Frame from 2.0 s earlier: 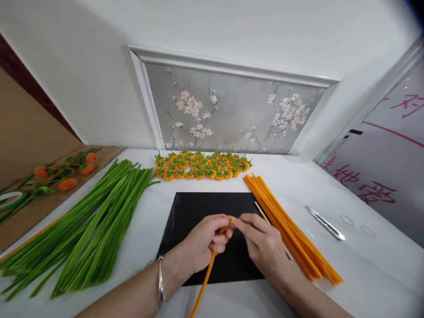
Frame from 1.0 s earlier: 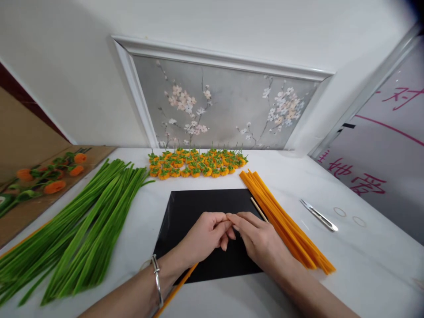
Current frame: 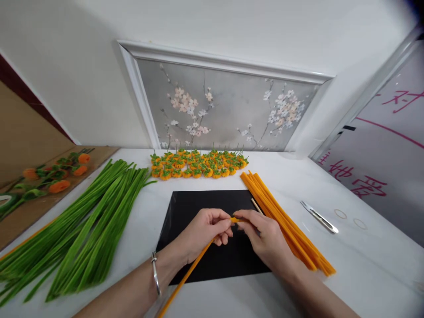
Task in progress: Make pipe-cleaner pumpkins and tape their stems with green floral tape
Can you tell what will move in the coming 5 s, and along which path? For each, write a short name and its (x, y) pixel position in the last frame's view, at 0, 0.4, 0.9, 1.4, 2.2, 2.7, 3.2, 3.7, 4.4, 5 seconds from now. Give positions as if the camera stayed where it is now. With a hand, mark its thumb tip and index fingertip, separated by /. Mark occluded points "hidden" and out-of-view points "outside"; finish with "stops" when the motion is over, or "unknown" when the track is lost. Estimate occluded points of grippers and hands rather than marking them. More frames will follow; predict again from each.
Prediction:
long orange pipe cleaner: (234, 220) (235, 226) (233, 226) (237, 228) (233, 232) (235, 232) (230, 233) (230, 229) (231, 232) (233, 229)
left hand: (234, 222)/(233, 230) (234, 229)/(236, 236) (237, 226)/(232, 239) (231, 229)/(228, 247) (236, 229)/(234, 246) (232, 234)/(232, 247) (227, 238)/(228, 246) (229, 234)/(232, 229) (226, 230)/(223, 240) (227, 232)/(234, 223)
right hand: (241, 221)/(233, 216) (240, 224)/(237, 230) (241, 227)/(232, 224) (242, 226)/(243, 239) (244, 227)/(234, 233) (244, 229)/(241, 236) (240, 232)/(237, 240) (238, 230)/(237, 239) (239, 233)/(235, 244) (239, 223)/(240, 239)

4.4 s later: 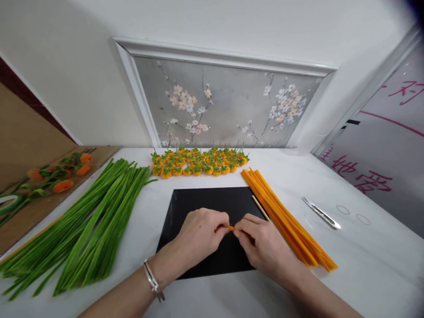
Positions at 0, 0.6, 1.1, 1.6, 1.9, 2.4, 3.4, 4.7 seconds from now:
long orange pipe cleaner: (231, 229) (234, 226) (234, 227) (229, 208) (231, 214) (232, 223) (234, 229) (240, 231)
left hand: (226, 227)/(224, 236) (227, 228)/(234, 220) (228, 224)/(234, 229) (222, 215)/(228, 209) (224, 216)/(231, 216) (232, 226)/(232, 238) (236, 226)/(232, 246) (235, 227)/(240, 233)
right hand: (239, 230)/(236, 240) (239, 220)/(240, 235) (241, 225)/(237, 234) (264, 210)/(267, 217) (257, 208)/(256, 206) (244, 224)/(234, 223) (248, 230)/(236, 236) (241, 227)/(252, 241)

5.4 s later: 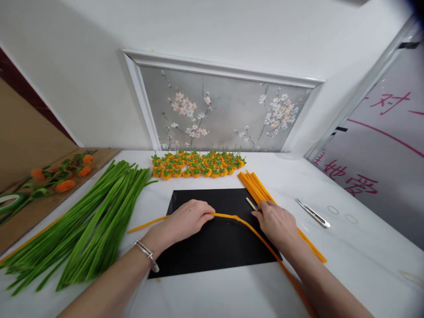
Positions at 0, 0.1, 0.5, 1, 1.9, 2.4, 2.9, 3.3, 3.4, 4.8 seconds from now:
long orange pipe cleaner: (235, 217) (236, 216) (249, 221) (225, 216) (262, 211) (266, 213) (274, 230) (282, 230) (282, 229) (277, 232)
thin wooden stick: (254, 207) (254, 207) (263, 200) (233, 204) (211, 218) (210, 244) (205, 222) (227, 245) (227, 246) (230, 218)
left hand: (213, 214)/(217, 219) (212, 214)/(217, 218) (220, 217)/(225, 217) (221, 220)/(219, 229) (216, 222)/(216, 220) (214, 221)/(219, 228) (214, 224)/(212, 222) (220, 239)/(219, 256) (220, 237)/(217, 256) (215, 225)/(217, 228)
right hand: (257, 208)/(260, 214) (259, 209)/(261, 216) (264, 200)/(260, 205) (234, 210)/(237, 217) (221, 225)/(213, 211) (221, 226)/(213, 219) (225, 227)/(220, 226) (232, 233)/(221, 244) (232, 234)/(221, 245) (224, 239)/(221, 245)

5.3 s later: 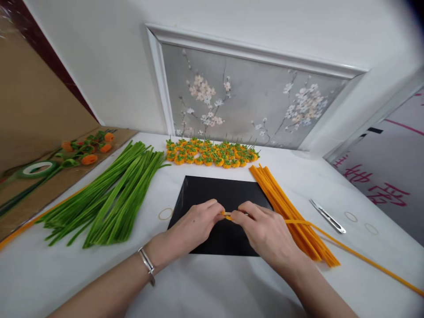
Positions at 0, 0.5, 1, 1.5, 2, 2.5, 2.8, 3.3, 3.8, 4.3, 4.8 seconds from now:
long orange pipe cleaner: (291, 222) (295, 220) (294, 223) (229, 218) (235, 225) (231, 214) (227, 212) (237, 225) (229, 207) (226, 203) (233, 215)
thin wooden stick: (229, 214) (238, 227) (256, 226) (235, 208) (247, 232) (244, 212) (237, 208) (254, 231) (246, 207) (237, 200) (245, 217)
left hand: (221, 215)/(222, 221) (226, 224)/(223, 233) (230, 224)/(232, 232) (220, 209)/(217, 217) (229, 223)/(226, 233) (221, 211)/(224, 218) (218, 207)/(218, 215) (228, 222)/(230, 228) (221, 209)/(225, 212) (216, 203)/(218, 207) (223, 213)/(228, 218)
right hand: (244, 217)/(233, 220) (238, 215)/(234, 215) (238, 222)/(238, 229) (235, 225)/(236, 233) (242, 213)/(238, 216) (237, 230)/(230, 235) (238, 226)/(241, 235) (245, 212)/(244, 215) (238, 216)/(245, 230) (237, 220)/(239, 227) (246, 209)/(242, 208)

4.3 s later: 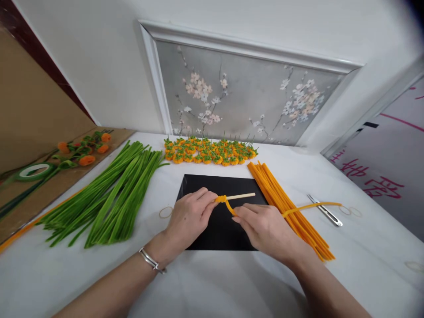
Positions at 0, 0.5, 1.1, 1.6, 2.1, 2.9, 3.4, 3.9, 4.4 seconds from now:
long orange pipe cleaner: (225, 201) (231, 212) (233, 211) (226, 200) (235, 217) (227, 194) (228, 202) (237, 216) (237, 216)
thin wooden stick: (235, 197) (244, 213) (250, 214) (235, 197) (248, 220) (239, 192) (237, 201) (250, 220) (253, 221)
left hand: (215, 200)/(217, 204) (222, 210)/(227, 214) (224, 210)/(231, 213) (215, 198)/(218, 200) (223, 214)/(228, 217) (215, 198)/(219, 198) (217, 202)/(220, 204) (222, 212)/(228, 214) (223, 213)/(230, 214)
right hand: (236, 217)/(238, 224) (244, 206)/(240, 205) (242, 213)/(242, 224) (240, 222)/(243, 234) (248, 199)/(246, 205) (239, 213)/(245, 224) (243, 209)/(241, 210) (248, 210)/(243, 210) (247, 215)/(247, 227)

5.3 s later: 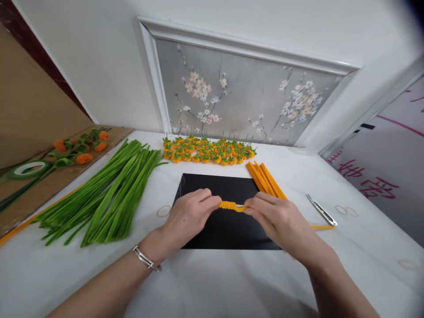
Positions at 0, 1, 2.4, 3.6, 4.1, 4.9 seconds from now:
long orange pipe cleaner: (230, 206) (230, 199) (237, 215) (231, 203) (236, 213) (230, 196)
thin wooden stick: (240, 206) (244, 199) (252, 218) (242, 204) (251, 216) (243, 196)
left hand: (217, 203)/(220, 206) (215, 200)/(221, 200) (222, 210)/(224, 219) (215, 202)/(220, 205) (219, 209)/(224, 211) (215, 198)/(220, 200)
right hand: (247, 208)/(246, 216) (242, 213)/(242, 220) (247, 202)/(266, 216) (248, 208)/(246, 214) (251, 202)/(249, 209) (245, 208)/(240, 215)

